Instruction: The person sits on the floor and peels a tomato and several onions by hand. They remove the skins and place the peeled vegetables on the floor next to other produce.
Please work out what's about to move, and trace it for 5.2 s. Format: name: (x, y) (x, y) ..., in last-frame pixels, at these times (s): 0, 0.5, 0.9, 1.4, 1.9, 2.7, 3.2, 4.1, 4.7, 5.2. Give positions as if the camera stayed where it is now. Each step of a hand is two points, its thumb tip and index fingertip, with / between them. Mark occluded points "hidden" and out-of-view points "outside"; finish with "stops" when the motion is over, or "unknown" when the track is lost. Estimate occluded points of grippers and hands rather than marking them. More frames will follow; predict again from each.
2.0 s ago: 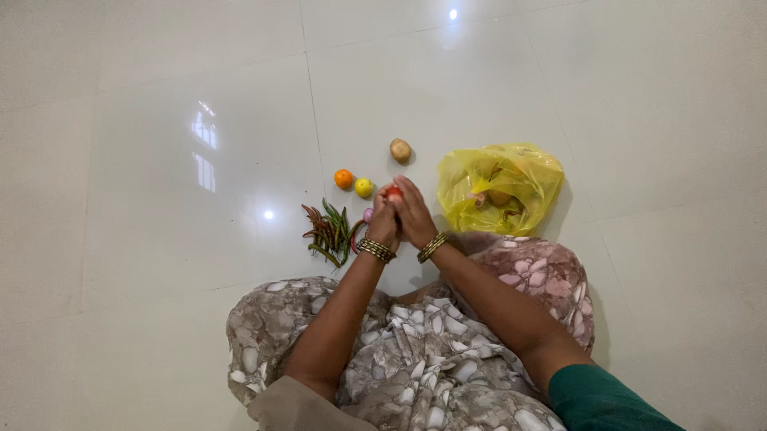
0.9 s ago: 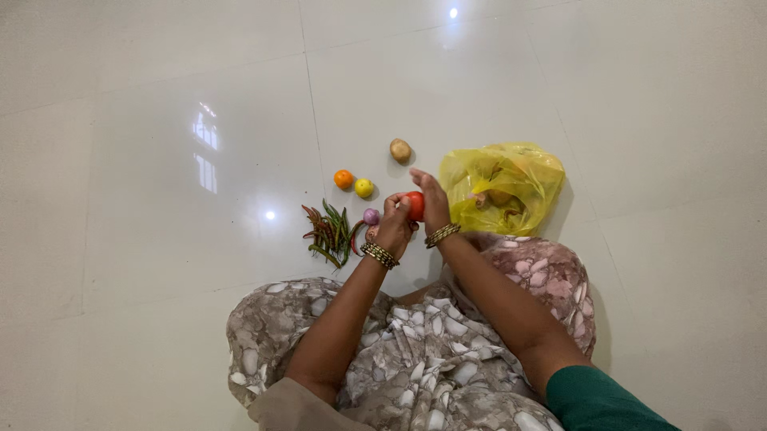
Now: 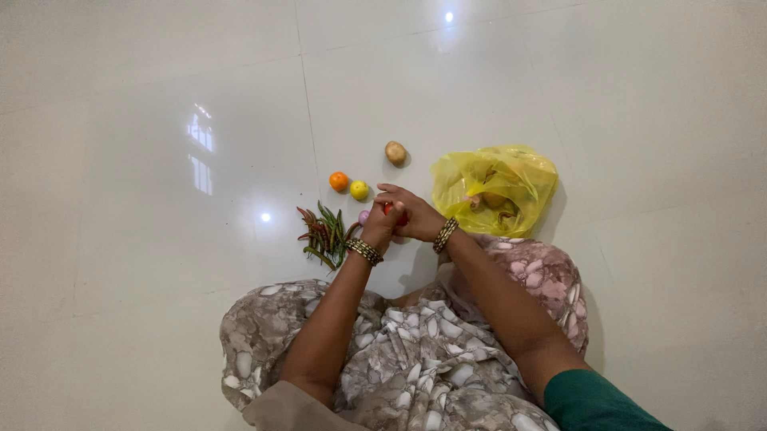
red tomato: (393, 212) (389, 198) (377, 194) (398, 206) (374, 194) (417, 216) (380, 194) (385, 200) (386, 206) (386, 212)
left hand: (400, 203)/(396, 195) (381, 189)/(388, 190) (362, 189)/(386, 185) (399, 202)/(401, 194) (358, 187)/(370, 179) (413, 209)/(418, 200) (365, 190)/(381, 183) (380, 197)/(388, 191) (384, 201)/(409, 201) (370, 203)/(391, 202)
right hand: (394, 234)/(376, 199) (389, 212)/(393, 182) (382, 217)/(376, 192) (395, 225)/(384, 195) (382, 216)/(384, 185) (434, 173)/(425, 165) (387, 214)/(379, 189) (392, 203)/(389, 183) (394, 200)/(387, 201) (389, 226)/(392, 199)

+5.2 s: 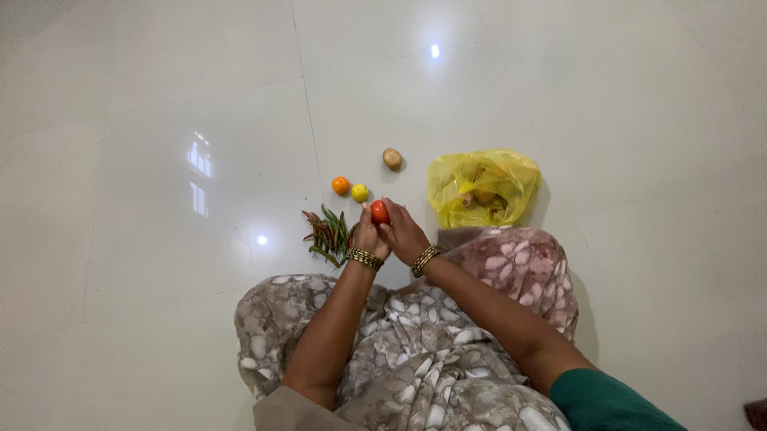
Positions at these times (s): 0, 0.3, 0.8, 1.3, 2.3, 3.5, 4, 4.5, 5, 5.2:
red tomato: (380, 212) (385, 215) (402, 221) (390, 209) (396, 201) (391, 200) (378, 194) (396, 201) (389, 196) (386, 194)
left hand: (364, 204)/(385, 202) (382, 208)/(392, 208) (387, 210)/(413, 222) (377, 197)/(389, 195) (400, 202)/(396, 194) (399, 197)/(392, 187) (373, 189)/(381, 188) (395, 193)/(391, 189) (360, 183)/(383, 180) (372, 188)/(397, 193)
right hand: (383, 226)/(385, 199) (393, 226)/(387, 203) (398, 239)/(393, 211) (392, 224)/(384, 197) (406, 178)/(395, 190) (402, 181)/(392, 170) (380, 201)/(381, 171) (407, 176)/(404, 157) (375, 198)/(368, 175) (382, 192)/(377, 176)

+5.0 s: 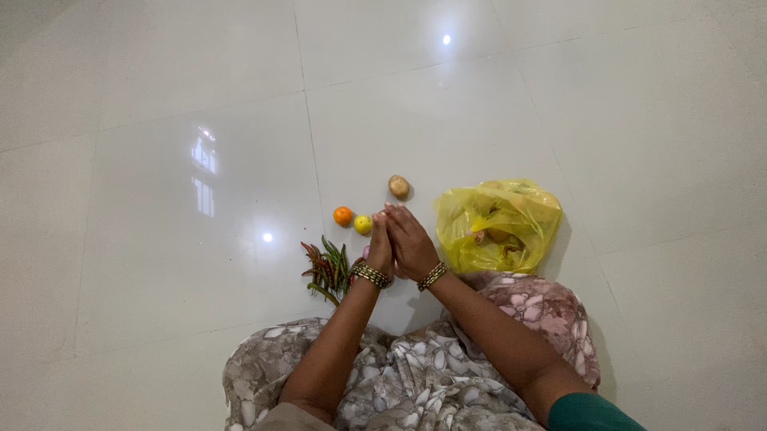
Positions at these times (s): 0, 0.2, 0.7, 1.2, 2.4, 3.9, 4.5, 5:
red tomato: (400, 226) (397, 225) (390, 220) hidden (416, 239) (389, 219) stops
left hand: (373, 214)/(394, 210) (384, 218)/(407, 222) (381, 217)/(392, 211) (386, 218)/(409, 232) (415, 239)/(418, 226) (382, 211)/(389, 209) (386, 218)/(404, 216) (381, 213)/(388, 209)
right hand: (388, 232)/(382, 209) (394, 225)/(390, 208) (396, 223)/(394, 205) (394, 224)/(389, 211) (428, 199)/(421, 195) (395, 224)/(393, 200) (398, 220)/(393, 200) (390, 228)/(392, 201)

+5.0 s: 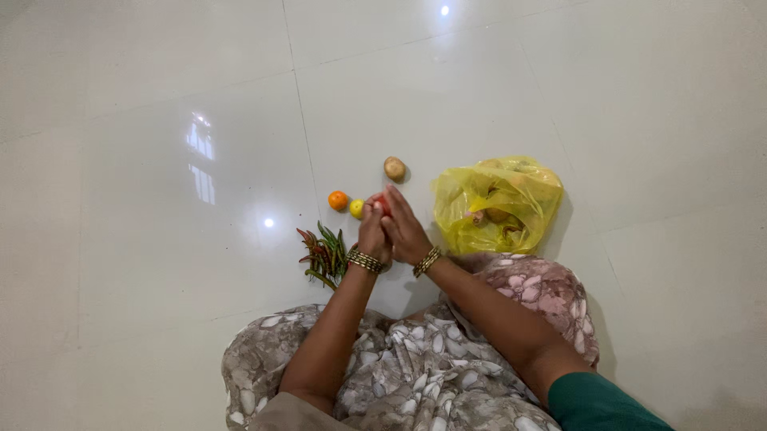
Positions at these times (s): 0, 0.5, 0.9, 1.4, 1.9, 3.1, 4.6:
red tomato: (381, 207) (392, 209) (410, 218) (377, 203) (398, 216) (398, 218) (370, 202)
left hand: (376, 202)/(384, 197) (384, 207)/(392, 201) (408, 216)/(405, 205) (362, 197)/(380, 196) (408, 223)/(396, 207) (407, 219)/(399, 203) (355, 199)/(372, 194)
right hand: (385, 217)/(387, 189) (393, 209)/(400, 179) (424, 186)/(418, 170) (381, 225)/(372, 201) (395, 238)/(384, 202) (407, 194)/(390, 208) (378, 230)/(371, 205)

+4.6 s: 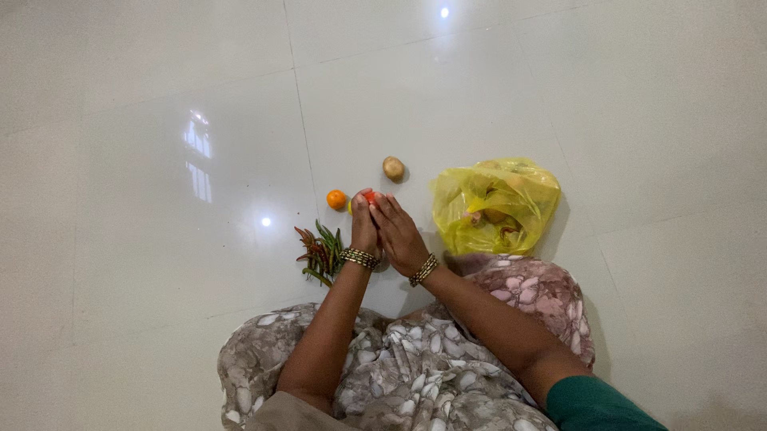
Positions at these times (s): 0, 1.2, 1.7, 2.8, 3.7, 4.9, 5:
red tomato: (372, 200) (375, 204) (410, 221) hidden (374, 202) stops
left hand: (356, 196)/(373, 192) (360, 197)/(368, 197) (408, 215)/(411, 206) (372, 201)/(400, 204) (354, 195)/(376, 193) (356, 195)/(371, 191) (363, 200)/(385, 195)
right hand: (379, 228)/(372, 203) (380, 230)/(383, 198) (424, 184)/(406, 177) (388, 217)/(379, 202) (379, 234)/(370, 210) (380, 228)/(372, 204) (382, 223)/(376, 199)

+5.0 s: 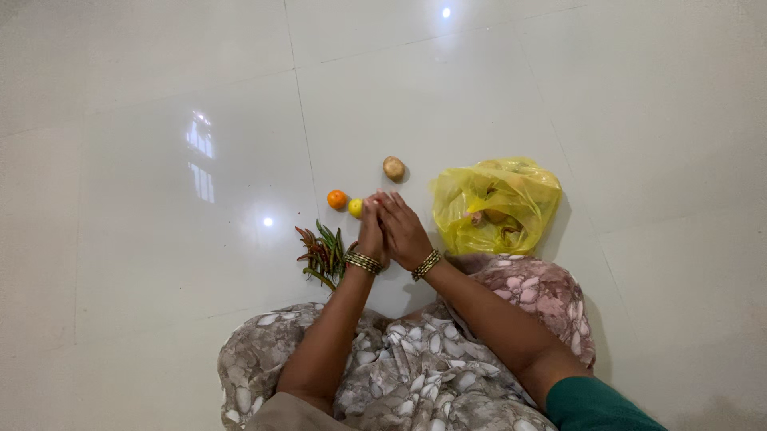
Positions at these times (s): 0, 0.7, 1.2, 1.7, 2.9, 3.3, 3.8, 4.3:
red tomato: (373, 201) (379, 203) (402, 219) (381, 205) (377, 203) (408, 221) (370, 205) (412, 222)
left hand: (364, 200)/(385, 195) (373, 197)/(375, 189) (403, 213)/(406, 203) (370, 198)/(379, 196) (361, 197)/(377, 190) (410, 218)/(412, 206) (355, 200)/(365, 193) (409, 219)/(411, 206)
right hand: (382, 224)/(377, 199) (386, 217)/(389, 188) (413, 192)/(410, 175) (387, 218)/(384, 195) (381, 226)/(374, 203) (412, 189)/(398, 184) (375, 233)/(379, 199) (426, 183)/(422, 174)

